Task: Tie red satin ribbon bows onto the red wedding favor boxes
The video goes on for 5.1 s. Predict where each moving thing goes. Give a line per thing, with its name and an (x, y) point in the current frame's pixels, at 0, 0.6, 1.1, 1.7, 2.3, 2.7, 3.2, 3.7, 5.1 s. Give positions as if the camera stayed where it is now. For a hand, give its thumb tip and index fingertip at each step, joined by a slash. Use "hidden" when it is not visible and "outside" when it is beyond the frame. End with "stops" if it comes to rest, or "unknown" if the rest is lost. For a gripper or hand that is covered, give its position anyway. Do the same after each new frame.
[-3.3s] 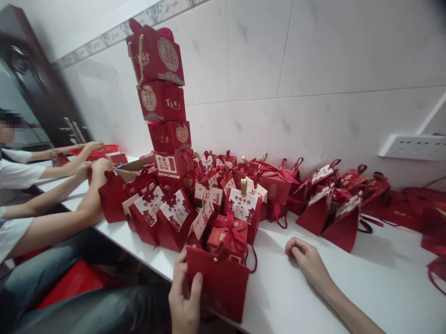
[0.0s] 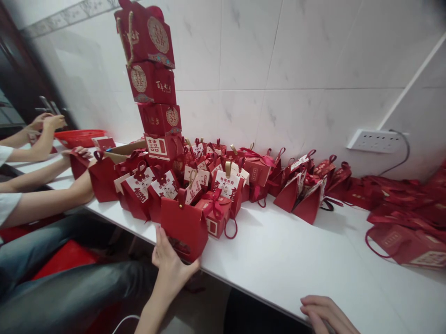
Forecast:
red favor box with satin ribbon: outside outside outside outside outside outside (293, 226) (293, 228) (288, 216)
left hand: (196, 250)/(158, 228) (193, 253)/(156, 234) (280, 308)/(292, 287) (302, 225)/(307, 227) (304, 232)/(309, 237) (308, 237)/(311, 239) (283, 205)/(283, 202) (283, 203)/(274, 211) (276, 196)/(271, 201)

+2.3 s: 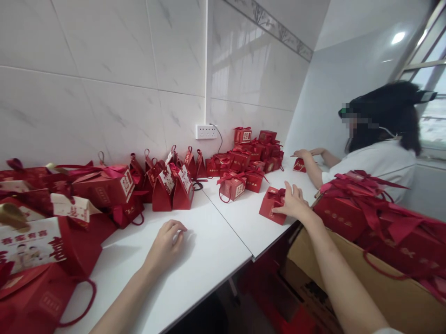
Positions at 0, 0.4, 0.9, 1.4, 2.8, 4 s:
red favor box with satin ribbon: (275, 205) (257, 215) (170, 234) (170, 236) (160, 229) (160, 235)
left hand: (180, 232)/(186, 233) (183, 235)/(187, 234) (149, 222)/(153, 217) (149, 219)/(145, 234) (136, 217)/(134, 226) (128, 215)/(133, 214)
right hand: (271, 208)/(283, 184) (252, 217)/(259, 188) (166, 207)/(182, 207) (173, 214)/(190, 222) (179, 209)/(184, 215) (191, 197)/(193, 199)

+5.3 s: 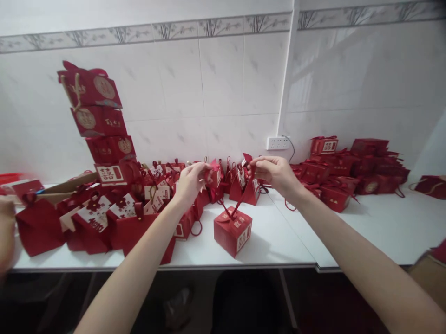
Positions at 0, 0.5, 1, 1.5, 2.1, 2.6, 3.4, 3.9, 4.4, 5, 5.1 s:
red favor box with satin ribbon: (233, 231) (234, 234) (236, 236) stops
left hand: (206, 164)/(208, 170) (194, 195)/(181, 207) (192, 178)/(184, 195) (214, 201)/(211, 215) (227, 224)/(221, 236) (228, 221)/(218, 232) (226, 226)/(215, 234) (222, 226)/(218, 232) (221, 228)/(224, 228) (236, 214)/(238, 216) (236, 211)/(238, 212)
right hand: (254, 165)/(251, 166) (274, 205)/(277, 211) (278, 199)/(280, 203) (264, 209)/(268, 213) (249, 231)/(259, 234) (251, 221)/(260, 228) (254, 225)/(257, 232) (235, 215)/(232, 221) (235, 219)/(234, 214) (236, 222)/(231, 223) (236, 222)/(232, 223)

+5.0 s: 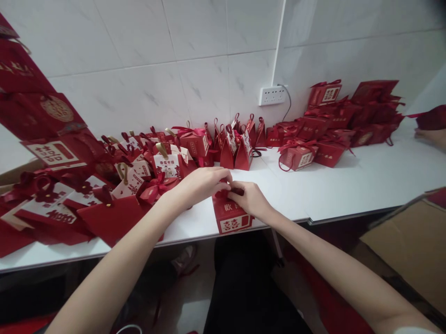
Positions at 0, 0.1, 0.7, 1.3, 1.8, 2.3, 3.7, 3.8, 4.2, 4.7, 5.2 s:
left hand: (227, 185)/(230, 187) (226, 182)/(229, 182) (222, 192)/(223, 193) (229, 189)/(231, 199) (226, 189)/(228, 201) (218, 198)/(218, 202) (219, 201)/(215, 214) (219, 201)/(216, 214) (221, 201)/(215, 215) (220, 203)/(216, 214) (218, 199)/(213, 210)
right hand: (227, 193)/(222, 194) (228, 193)/(223, 195) (227, 191)/(234, 185) (228, 188)/(230, 189) (231, 198)/(231, 198) (238, 195)/(236, 201) (240, 196)/(251, 205) (239, 198)/(247, 204) (238, 192)/(249, 203) (246, 194)/(255, 202) (242, 200)/(252, 206)

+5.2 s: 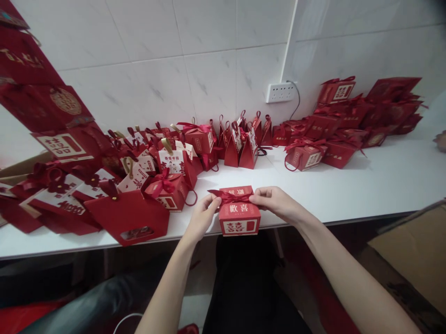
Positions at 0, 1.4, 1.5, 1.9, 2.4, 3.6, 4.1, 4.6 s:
left hand: (222, 196)/(216, 207) (239, 201)/(243, 194) (236, 200)/(239, 190) (223, 198)/(219, 210) (224, 200)/(221, 211) (225, 205)/(222, 212) (226, 207)/(242, 201) (225, 207)/(243, 199)
right hand: (247, 198)/(256, 205) (251, 197)/(262, 209) (248, 201)/(257, 209) (250, 196)/(256, 200) (253, 193)/(259, 193) (223, 196)/(227, 200) (242, 176)/(250, 182) (236, 180)/(241, 187)

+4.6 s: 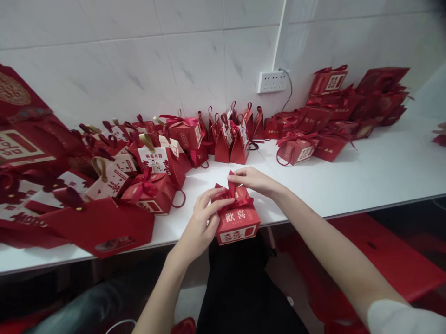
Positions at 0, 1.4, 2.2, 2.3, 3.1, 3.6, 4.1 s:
red favor box with satin ribbon: (237, 216) (234, 215) (233, 190) (233, 190) (212, 203) (213, 203) (214, 206)
left hand: (214, 211)/(233, 202) (210, 205)/(212, 219) (180, 234)/(191, 241) (188, 219)/(193, 220) (189, 196)/(191, 189) (211, 212)/(199, 189) (219, 228)/(194, 187)
right hand: (225, 180)/(231, 187) (247, 193)/(255, 204) (262, 203)/(280, 180) (258, 203)/(270, 180) (232, 218)/(240, 184) (224, 224)/(228, 178) (229, 230)/(228, 180)

